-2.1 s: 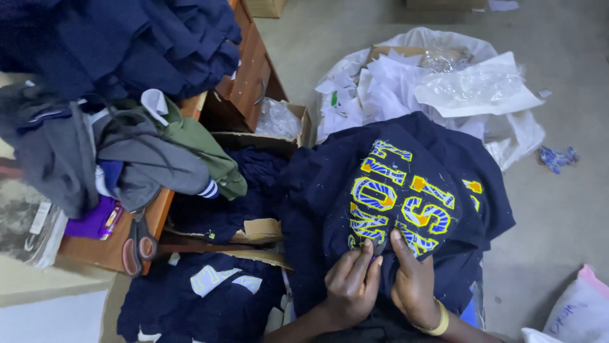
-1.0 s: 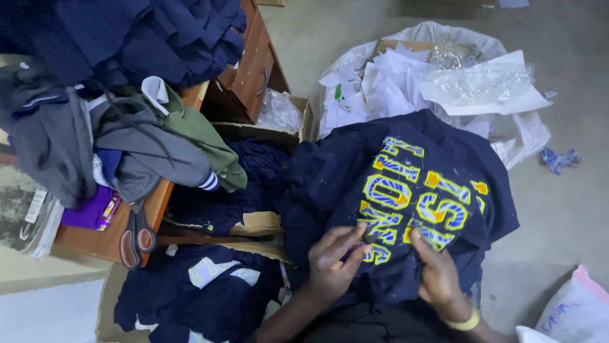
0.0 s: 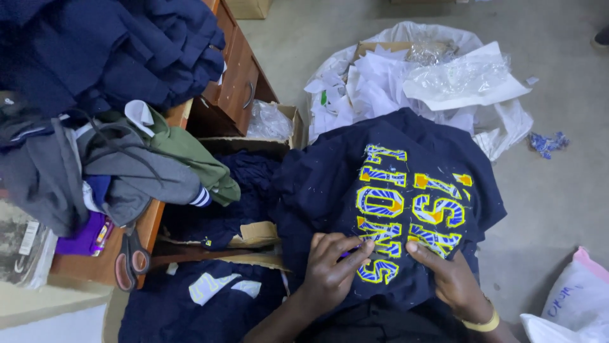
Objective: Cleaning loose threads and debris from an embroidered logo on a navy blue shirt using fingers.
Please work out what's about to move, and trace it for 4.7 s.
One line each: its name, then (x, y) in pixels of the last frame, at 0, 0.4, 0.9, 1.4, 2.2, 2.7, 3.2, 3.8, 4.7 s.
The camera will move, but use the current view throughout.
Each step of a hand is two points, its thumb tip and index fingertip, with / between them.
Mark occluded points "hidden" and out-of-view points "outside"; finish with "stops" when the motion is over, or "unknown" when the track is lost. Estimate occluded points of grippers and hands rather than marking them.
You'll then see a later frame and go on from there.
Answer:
small purple thread snips: (356, 251) (360, 251) (355, 252) (359, 272) (358, 261) (358, 261) (360, 265) (343, 247) (349, 249)
left hand: (364, 255)/(372, 244) (367, 257)/(373, 246) (362, 256)/(365, 245) (367, 276)/(372, 264) (368, 263)/(373, 255) (367, 264)/(374, 260) (363, 267)/(375, 261) (366, 254)/(367, 233) (379, 248)/(356, 231)
right hand: (413, 247)/(415, 218) (413, 244)/(413, 216) (423, 246)/(409, 223) (427, 245)/(416, 222) (434, 254)/(421, 228) (442, 254)/(424, 231) (441, 264)/(428, 240) (433, 253)/(422, 219) (402, 250)/(393, 232)

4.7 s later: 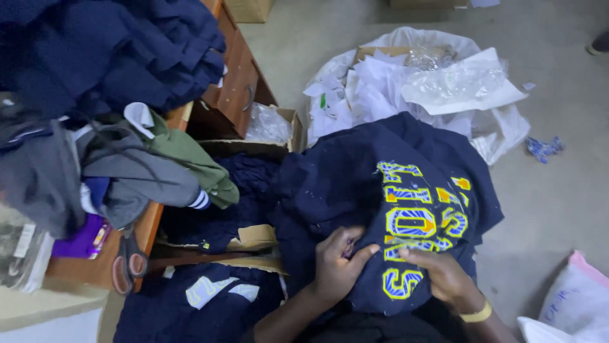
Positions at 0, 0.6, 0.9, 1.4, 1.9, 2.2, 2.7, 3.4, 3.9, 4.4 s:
small purple thread snips: (348, 249) (365, 269) (365, 269) (370, 271) (364, 270) (366, 270) (372, 266) (381, 266) (376, 268) (375, 265)
left hand: (378, 248)/(356, 231) (369, 274)/(372, 253) (369, 277)/(372, 257) (370, 276)/(373, 255) (368, 277)/(366, 257) (370, 275)/(370, 259) (374, 272)/(375, 255) (380, 269)/(384, 252) (380, 276)/(378, 254) (376, 272)/(377, 255)
right hand: (401, 250)/(392, 233) (396, 257)/(385, 232) (398, 261)/(389, 241) (398, 265)/(390, 243) (402, 256)/(398, 233) (400, 256)/(396, 236) (408, 252)/(402, 231) (410, 250)/(406, 223) (411, 251)/(409, 224) (414, 250)/(410, 226)

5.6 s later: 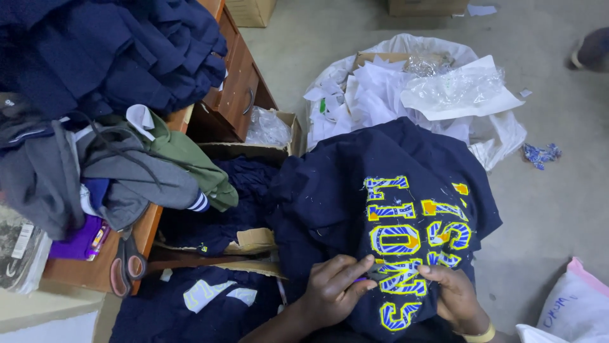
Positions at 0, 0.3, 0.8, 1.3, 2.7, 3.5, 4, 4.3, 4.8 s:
small purple thread snips: (366, 274) (362, 272) (361, 269) (363, 263) (366, 270) (375, 276) (378, 273) stops
left hand: (375, 282)/(371, 258) (369, 278)/(364, 256) (367, 276)/(362, 255) (366, 268)/(370, 255) (368, 273)/(372, 259) (370, 282)/(381, 270) (383, 277)/(383, 257) stops
right hand: (420, 263)/(412, 240) (424, 263)/(413, 243) (424, 268)/(415, 244) (428, 267)/(416, 239) (420, 264)/(408, 238) (427, 272)/(416, 246) (421, 265)/(418, 236) (421, 264)/(418, 237) (419, 280)/(413, 251)

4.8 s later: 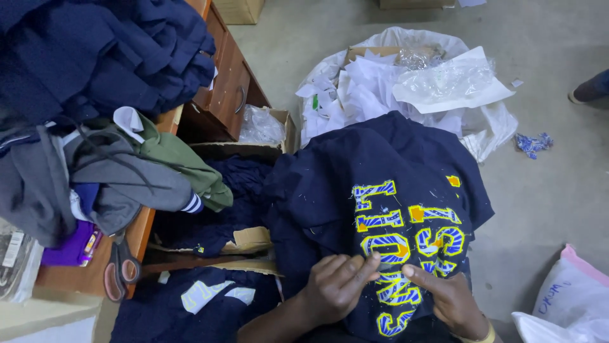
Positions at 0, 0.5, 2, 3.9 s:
small purple thread snips: (374, 268) (381, 274) (369, 253) (367, 238)
left hand: (378, 272)/(377, 255) (384, 282)/(383, 262) (378, 262)/(374, 240) (371, 243)/(375, 228)
right hand: (412, 276)/(406, 247) (413, 273)/(407, 244) (406, 271)/(402, 245) (456, 329)/(442, 304)

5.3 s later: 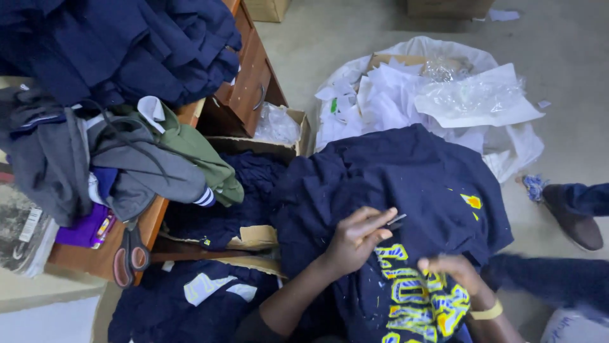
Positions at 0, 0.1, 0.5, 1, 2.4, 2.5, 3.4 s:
small purple thread snips: (390, 223) (382, 219) (383, 242) (382, 254) (391, 261) (393, 261) (400, 262)
left hand: (388, 231)/(392, 210) (380, 226)/(384, 207) (389, 247)/(387, 227) (383, 261)/(389, 241) (394, 263)/(395, 246) (399, 266)/(398, 245) (404, 266)/(405, 247)
right hand: (428, 274)/(420, 265) (437, 251)/(429, 255) (451, 241)/(416, 244) (458, 243)/(432, 238) (452, 265)/(430, 260) (450, 265)/(439, 241) (460, 275)/(453, 254)

